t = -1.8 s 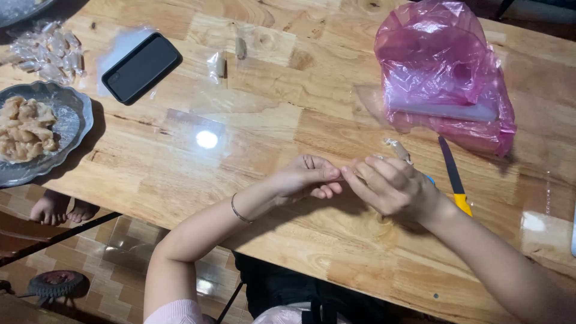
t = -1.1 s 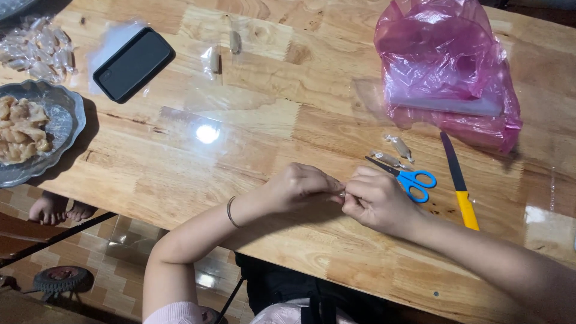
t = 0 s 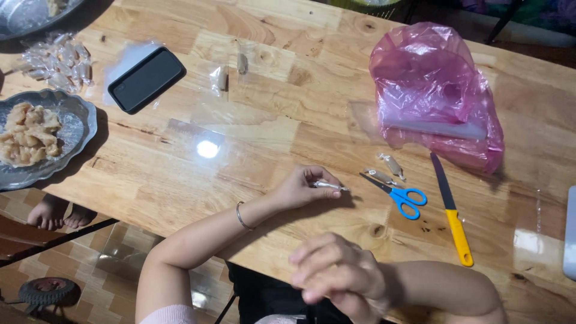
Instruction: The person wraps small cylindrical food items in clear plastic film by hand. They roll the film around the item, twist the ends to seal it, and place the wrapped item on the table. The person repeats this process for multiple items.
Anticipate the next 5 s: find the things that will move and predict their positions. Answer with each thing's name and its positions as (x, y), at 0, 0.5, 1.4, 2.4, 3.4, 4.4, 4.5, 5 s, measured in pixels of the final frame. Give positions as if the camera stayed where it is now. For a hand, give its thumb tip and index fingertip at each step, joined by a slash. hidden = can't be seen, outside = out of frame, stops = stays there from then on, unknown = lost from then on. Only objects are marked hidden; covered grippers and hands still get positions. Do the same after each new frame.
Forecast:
plastic-wrapped cylindrical candy: (328, 185) (325, 182) (331, 171) (333, 172) (330, 169) (331, 178) (331, 179) (329, 183)
left hand: (338, 196)/(338, 187) (334, 192)/(335, 183) (327, 167)/(336, 168) (338, 182)/(338, 168) (330, 175)/(335, 165) (333, 176)/(337, 179) (332, 179)/(337, 183) (333, 193)/(339, 183)
right hand: (334, 294)/(308, 295) (375, 319)/(352, 322) (340, 176)/(337, 167) (339, 170)/(340, 168) (338, 170)/(339, 163) (336, 178)/(343, 172) (336, 178)/(342, 171) (336, 185)/(346, 193)

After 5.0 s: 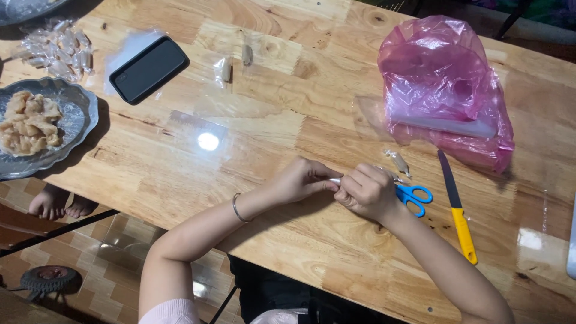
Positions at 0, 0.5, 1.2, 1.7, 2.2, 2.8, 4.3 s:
left hand: (339, 191)/(345, 181) (336, 182)/(340, 169) (337, 175)/(342, 179) (337, 188)/(342, 184) (329, 176)/(337, 172) (338, 168)/(340, 172) (335, 172)/(338, 180)
right hand: (341, 183)/(351, 191) (345, 174)/(346, 188) (349, 173)/(351, 173) (338, 181)/(347, 190) (343, 176)/(343, 189) (347, 175)/(340, 182) (336, 183)/(343, 172)

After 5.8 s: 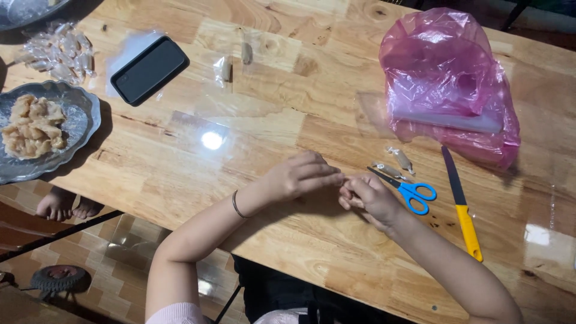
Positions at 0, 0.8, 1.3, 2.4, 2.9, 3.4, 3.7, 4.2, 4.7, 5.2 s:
plastic-wrapped cylindrical candy: hidden (342, 176) hidden (347, 175) (338, 169) (333, 177) (333, 173) (334, 167) (342, 164) (327, 165)
left hand: (331, 186)/(339, 179) (339, 177)/(342, 180) (328, 189)/(338, 185) (344, 180)/(344, 181) (340, 169)/(343, 180) (338, 187)/(343, 175) (330, 187)/(337, 184) (341, 172)/(337, 165) (334, 164)/(334, 156) (337, 173)/(336, 159)
right hand: (344, 186)/(346, 200) (352, 177)/(358, 174) (339, 185)/(359, 201) (360, 174)/(353, 176) (349, 162)/(346, 164) (337, 182)/(354, 188) (340, 187)/(352, 200) (337, 181)/(345, 150) (342, 168)/(344, 159) (339, 168)/(342, 161)

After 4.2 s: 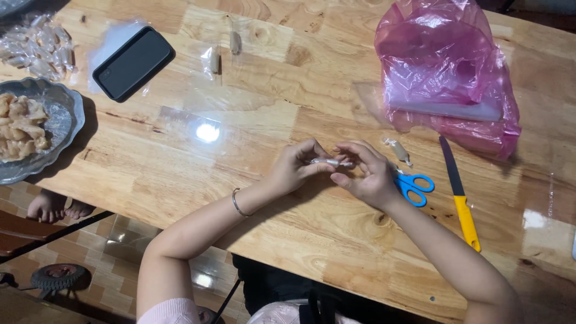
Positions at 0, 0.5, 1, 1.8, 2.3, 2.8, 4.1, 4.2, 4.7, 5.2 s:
plastic-wrapped cylindrical candy: (329, 162) (338, 159) (322, 160) (329, 162) (337, 163) (333, 162) (335, 170) (336, 171) (347, 170) (347, 167)
left hand: (337, 167)/(333, 159) (330, 159)/(330, 150) (333, 168)/(332, 153) (332, 175)/(335, 159) (329, 176)/(334, 164) (323, 157)/(331, 164) (323, 174)/(324, 179) (322, 172)/(329, 170) (326, 172)/(329, 168) (325, 155)/(336, 168)
right hand: (333, 176)/(341, 144) (338, 162)/(340, 154) (335, 163)/(338, 156) (343, 162)/(342, 156) (344, 160)/(342, 158) (343, 163)/(344, 159) (348, 171)/(358, 175) (353, 172)/(359, 181) (362, 169)/(368, 183) (360, 168)/(365, 178)

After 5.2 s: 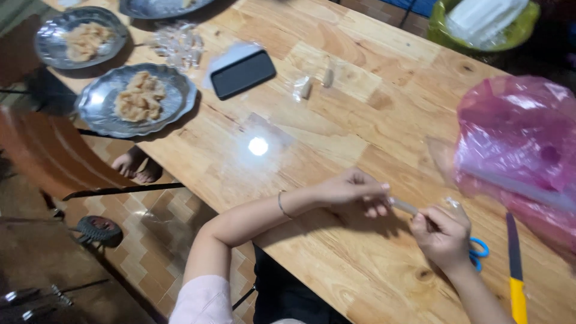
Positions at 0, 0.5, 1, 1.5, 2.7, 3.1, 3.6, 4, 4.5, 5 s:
plastic-wrapped cylindrical candy: (404, 207) (401, 212) (393, 218) (398, 194) (396, 219) (399, 202) (391, 212) (393, 211) (390, 221) (391, 210)
left hand: (387, 189)/(393, 204) (384, 205)/(387, 213) (380, 210)/(391, 205) (380, 195)/(383, 202) (378, 216)/(385, 210) (379, 203)/(384, 202) (384, 211)/(387, 214) (376, 213)/(382, 209) (380, 221)/(386, 215) (382, 210)/(388, 210)
right hand: (417, 211)/(419, 224) (421, 216)/(426, 223) (399, 229)/(411, 242) (420, 214)/(424, 205) (410, 224)/(416, 242) (413, 217)/(416, 207) (400, 211)/(398, 206) (395, 217)/(393, 206) (392, 219)/(393, 242) (396, 214)/(396, 200)

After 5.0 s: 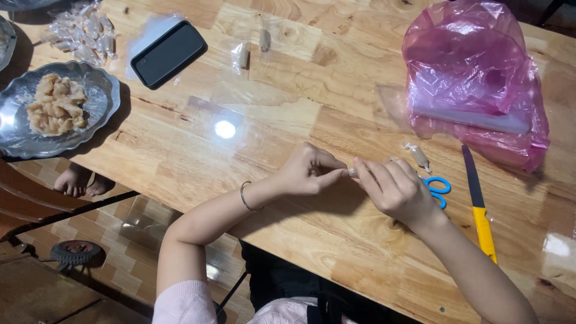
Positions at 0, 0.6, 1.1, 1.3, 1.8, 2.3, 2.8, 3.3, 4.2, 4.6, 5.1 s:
plastic-wrapped cylindrical candy: (352, 172) (350, 183) (348, 206) (362, 209) (358, 196) (342, 149) (298, 102) (304, 106) (343, 132) (351, 130) (354, 141)
left hand: (343, 174)/(349, 173) (341, 185)/(341, 177) (333, 200)/(347, 196) (356, 186)/(357, 169) (350, 189)/(358, 183) (343, 145)/(345, 136) (296, 95)/(299, 90) (305, 101)/(308, 94) (339, 136)/(347, 124) (356, 139)/(353, 129) (368, 152)/(365, 135)
right hand: (357, 175)/(356, 161) (356, 180)/(359, 201) (356, 197)/(359, 227) (369, 197)/(360, 227) (372, 180)/(336, 205) (356, 167)/(331, 173) (357, 240)/(317, 234) unknown

